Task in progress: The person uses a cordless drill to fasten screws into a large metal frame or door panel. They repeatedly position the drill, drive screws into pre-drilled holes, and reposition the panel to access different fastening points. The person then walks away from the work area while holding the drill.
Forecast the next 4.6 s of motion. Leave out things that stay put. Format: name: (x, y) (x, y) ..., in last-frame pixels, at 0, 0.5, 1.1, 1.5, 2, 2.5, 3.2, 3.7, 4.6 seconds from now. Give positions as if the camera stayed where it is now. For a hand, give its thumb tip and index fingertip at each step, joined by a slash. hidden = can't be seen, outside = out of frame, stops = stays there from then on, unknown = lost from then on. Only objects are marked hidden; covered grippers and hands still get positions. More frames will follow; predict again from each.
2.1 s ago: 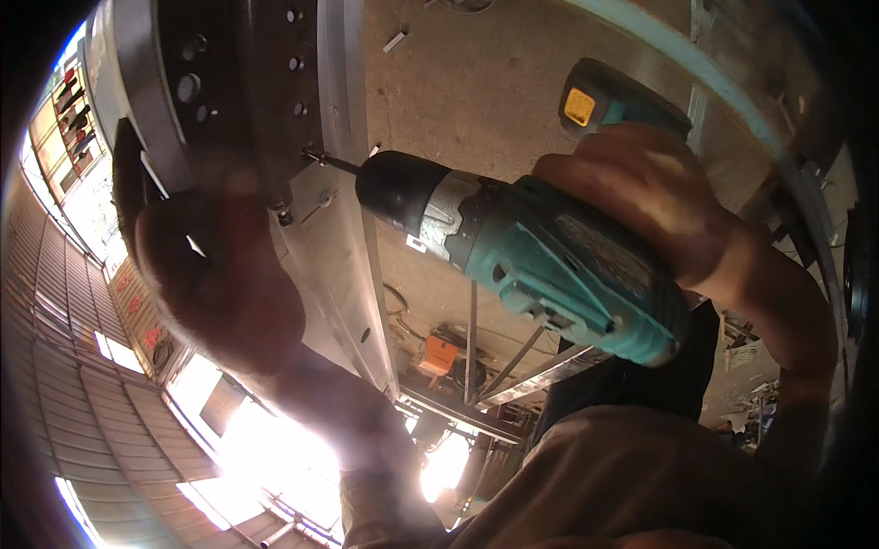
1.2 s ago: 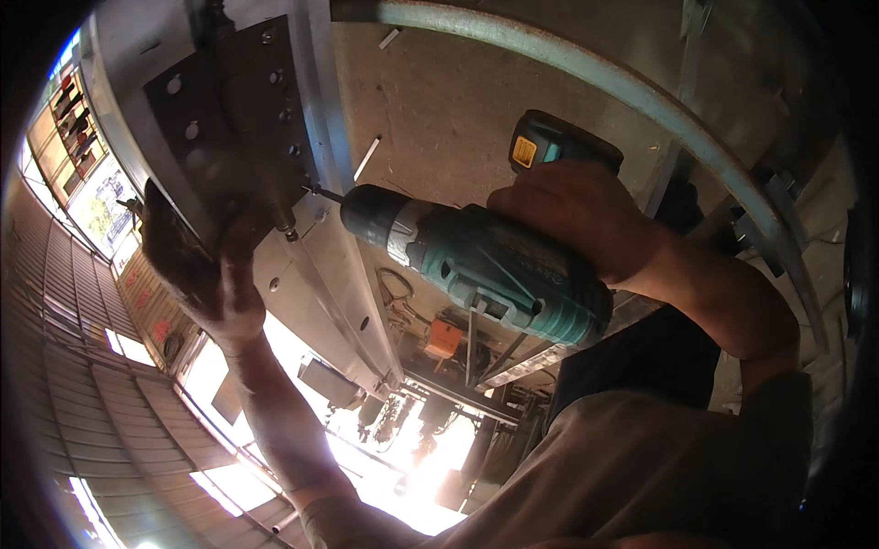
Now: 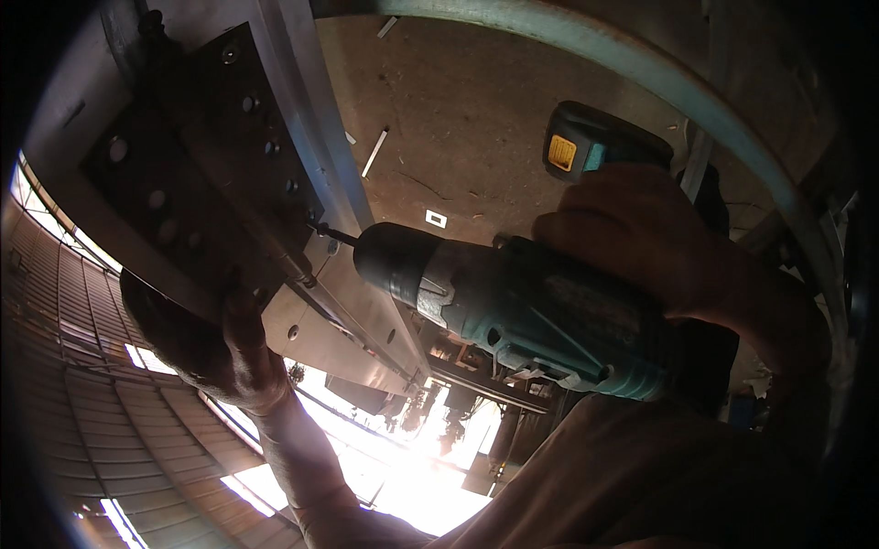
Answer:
teal cordless drill: (549, 305) (551, 303) (550, 303) (550, 303) (549, 300) (541, 286) (526, 269) (512, 274) (500, 246)
left hand: (250, 304)/(149, 261) (250, 302)/(152, 261) (248, 299)/(156, 263) (248, 297)/(158, 262) (245, 294)/(160, 263) (236, 288)/(157, 263) (306, 234)/(179, 266) (281, 251)/(179, 280) (266, 233)/(178, 260)
right hand: (554, 275)/(542, 234) (555, 276)/(542, 237) (552, 280)/(534, 233) (552, 280)/(535, 233) (555, 273)/(540, 236) (545, 254)/(536, 222) (539, 261)/(505, 209) (529, 269)/(495, 212) (527, 217)/(519, 181)

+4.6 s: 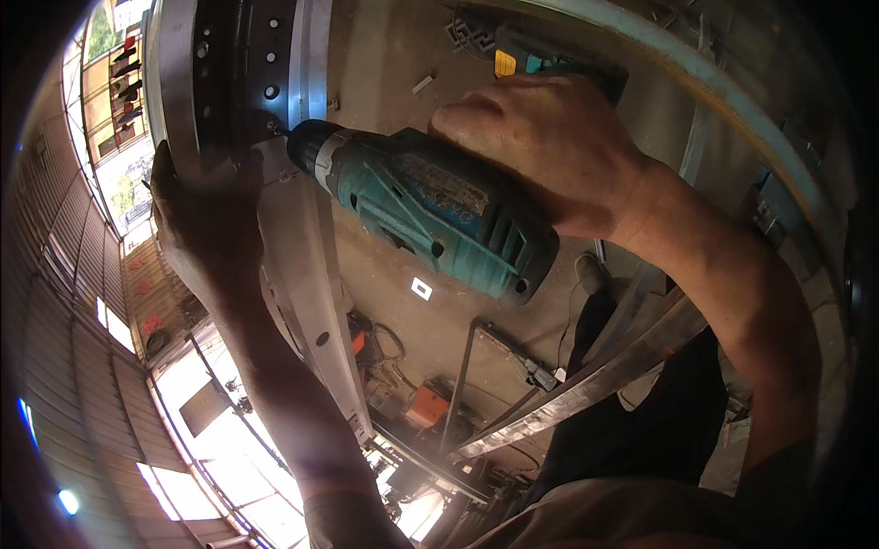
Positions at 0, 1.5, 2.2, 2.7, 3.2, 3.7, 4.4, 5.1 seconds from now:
teal cordless drill: (433, 203) (434, 182) (436, 185) (434, 180) (435, 172) (429, 193) (420, 206) (423, 202)
left hand: (247, 153)/(177, 140) (244, 154)/(218, 146) (228, 165)/(227, 153) (233, 159)/(220, 151) (233, 161)/(223, 155) (226, 163)/(209, 148) (212, 164)/(205, 143) (210, 163)/(185, 149)
right hand: (463, 179)/(459, 139) (452, 251)/(432, 173) (447, 242)/(437, 184) (441, 242)/(437, 184) (437, 239)/(438, 184) (441, 222)/(434, 169) (431, 200)/(433, 131) (433, 188)/(426, 139)

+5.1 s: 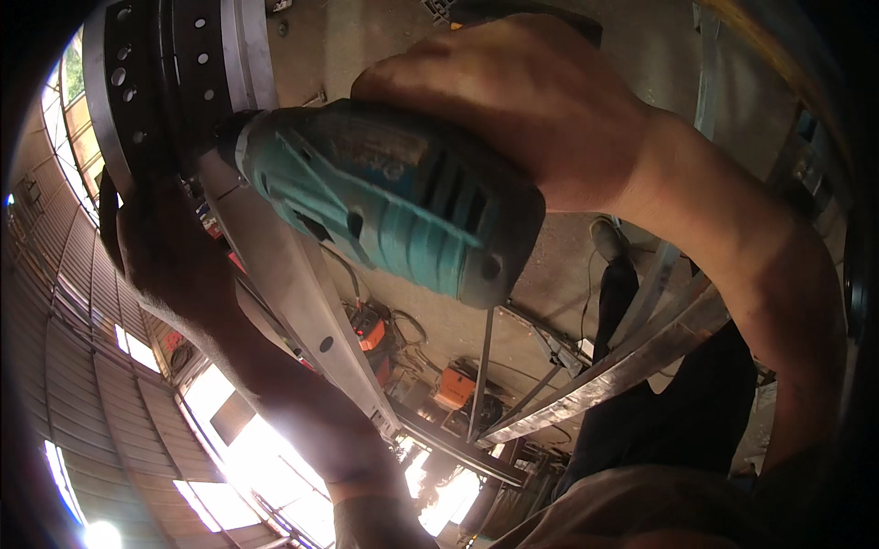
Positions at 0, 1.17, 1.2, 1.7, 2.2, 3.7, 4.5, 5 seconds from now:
teal cordless drill: (385, 185) (460, 32) (464, 29) (440, 15) (422, 6) outside outside outside
right hand: (393, 164)/(379, 104) (421, 118)/(404, 64) (422, 115)/(404, 65) (385, 108)/(383, 80) (359, 97)/(365, 86) (340, 64)/(353, 65) (345, 81)/(348, 69) (345, 78)/(349, 77)

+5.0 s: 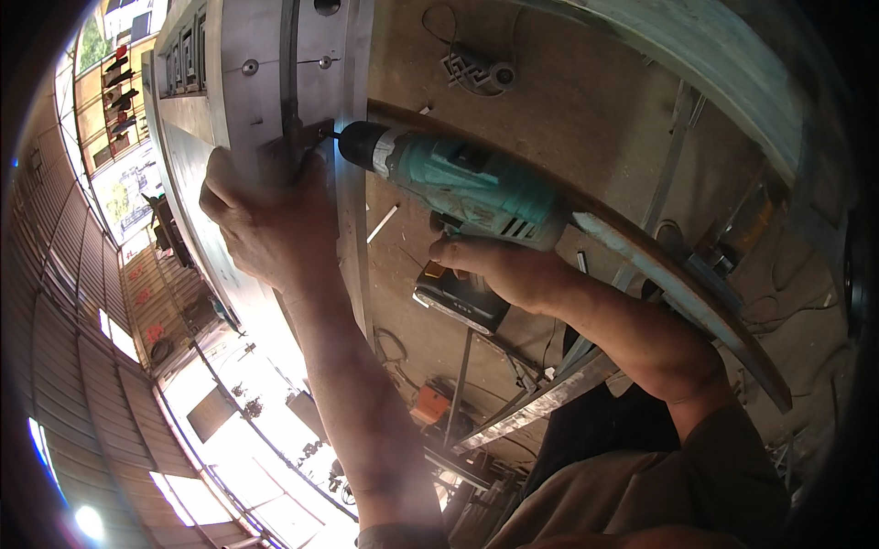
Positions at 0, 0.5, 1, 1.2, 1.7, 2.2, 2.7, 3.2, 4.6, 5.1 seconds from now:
teal cordless drill: (470, 194) (452, 211) (473, 191) (438, 226) (439, 184) (447, 187) (452, 174) (442, 155) (464, 174) (447, 163)
left hand: (317, 157)/(226, 154) (326, 145)/(227, 152) (322, 143)/(224, 158) (301, 137)/(221, 159) (300, 157)/(212, 162) (275, 164)/(213, 155) (250, 165)/(230, 171) (247, 161)/(229, 158) (260, 166)/(249, 164) (248, 165)/(236, 171)
right hand: (434, 254)/(433, 247) (441, 249)/(435, 225) (438, 243)/(434, 214) (429, 263)/(425, 222) (430, 244)/(421, 212) (440, 223)/(415, 188) (428, 223)/(420, 184) (414, 214)/(405, 188) (420, 227)/(421, 227) (432, 224)/(417, 210)

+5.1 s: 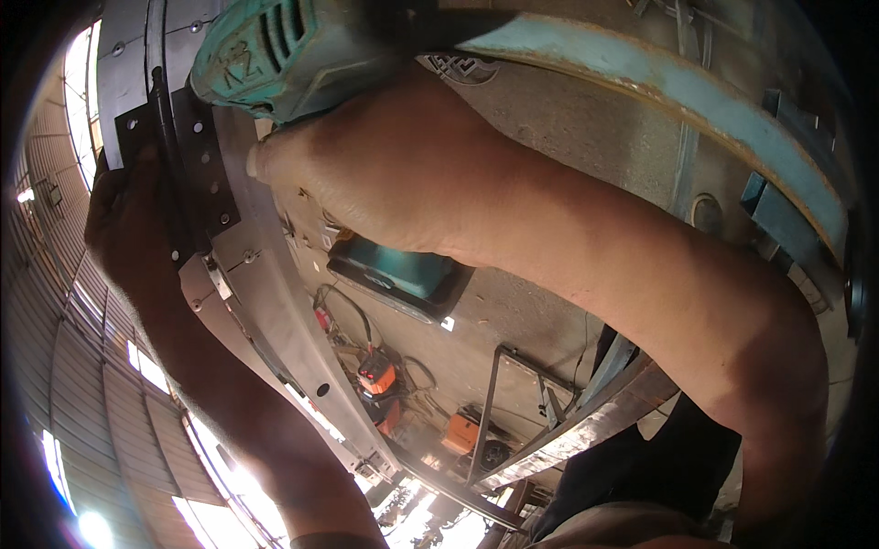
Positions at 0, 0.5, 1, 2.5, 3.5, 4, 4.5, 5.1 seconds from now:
teal cordless drill: (302, 71) (289, 52) (316, 67) (280, 63) (293, 75) (285, 61) stops
left hand: (146, 150)/(143, 162) (142, 150)/(140, 166) (146, 141)/(141, 143) (132, 128)/(114, 119) (143, 121)/(119, 114) stops
right hand: (287, 160)/(286, 153) (271, 149)/(285, 147) (283, 154)/(294, 158) (267, 137)/(291, 148) (235, 136)/(266, 132) (252, 130)/(278, 132) (262, 130)/(280, 134) (268, 133)/(281, 135)

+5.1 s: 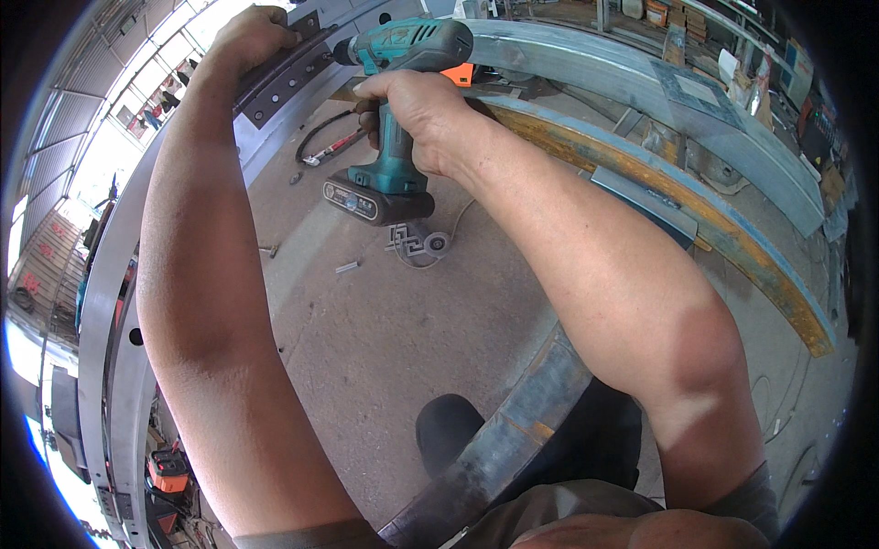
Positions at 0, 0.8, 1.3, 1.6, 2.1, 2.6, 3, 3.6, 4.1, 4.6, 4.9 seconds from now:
teal cordless drill: (400, 71) (399, 72) (401, 71) (401, 70) (400, 70) (401, 62) (404, 1) (352, 29) outside hidden hidden
left hand: (288, 39)/(279, 22) (292, 38)/(282, 25) (292, 37)/(281, 33) (294, 37)/(284, 31) (293, 41)/(285, 31) (296, 36)/(285, 29) (208, 10)/(202, 16) (201, 80)/(231, 97) (245, 100)/(282, 136) unknown
right hand: (358, 90)/(358, 99) (358, 84)/(359, 95) (371, 66)/(371, 87) (359, 85)/(365, 96) (356, 85)/(360, 96) (354, 78)/(361, 90) (361, 14)/(355, 12) (300, 19)/(291, 16) outside/(321, 4) unknown

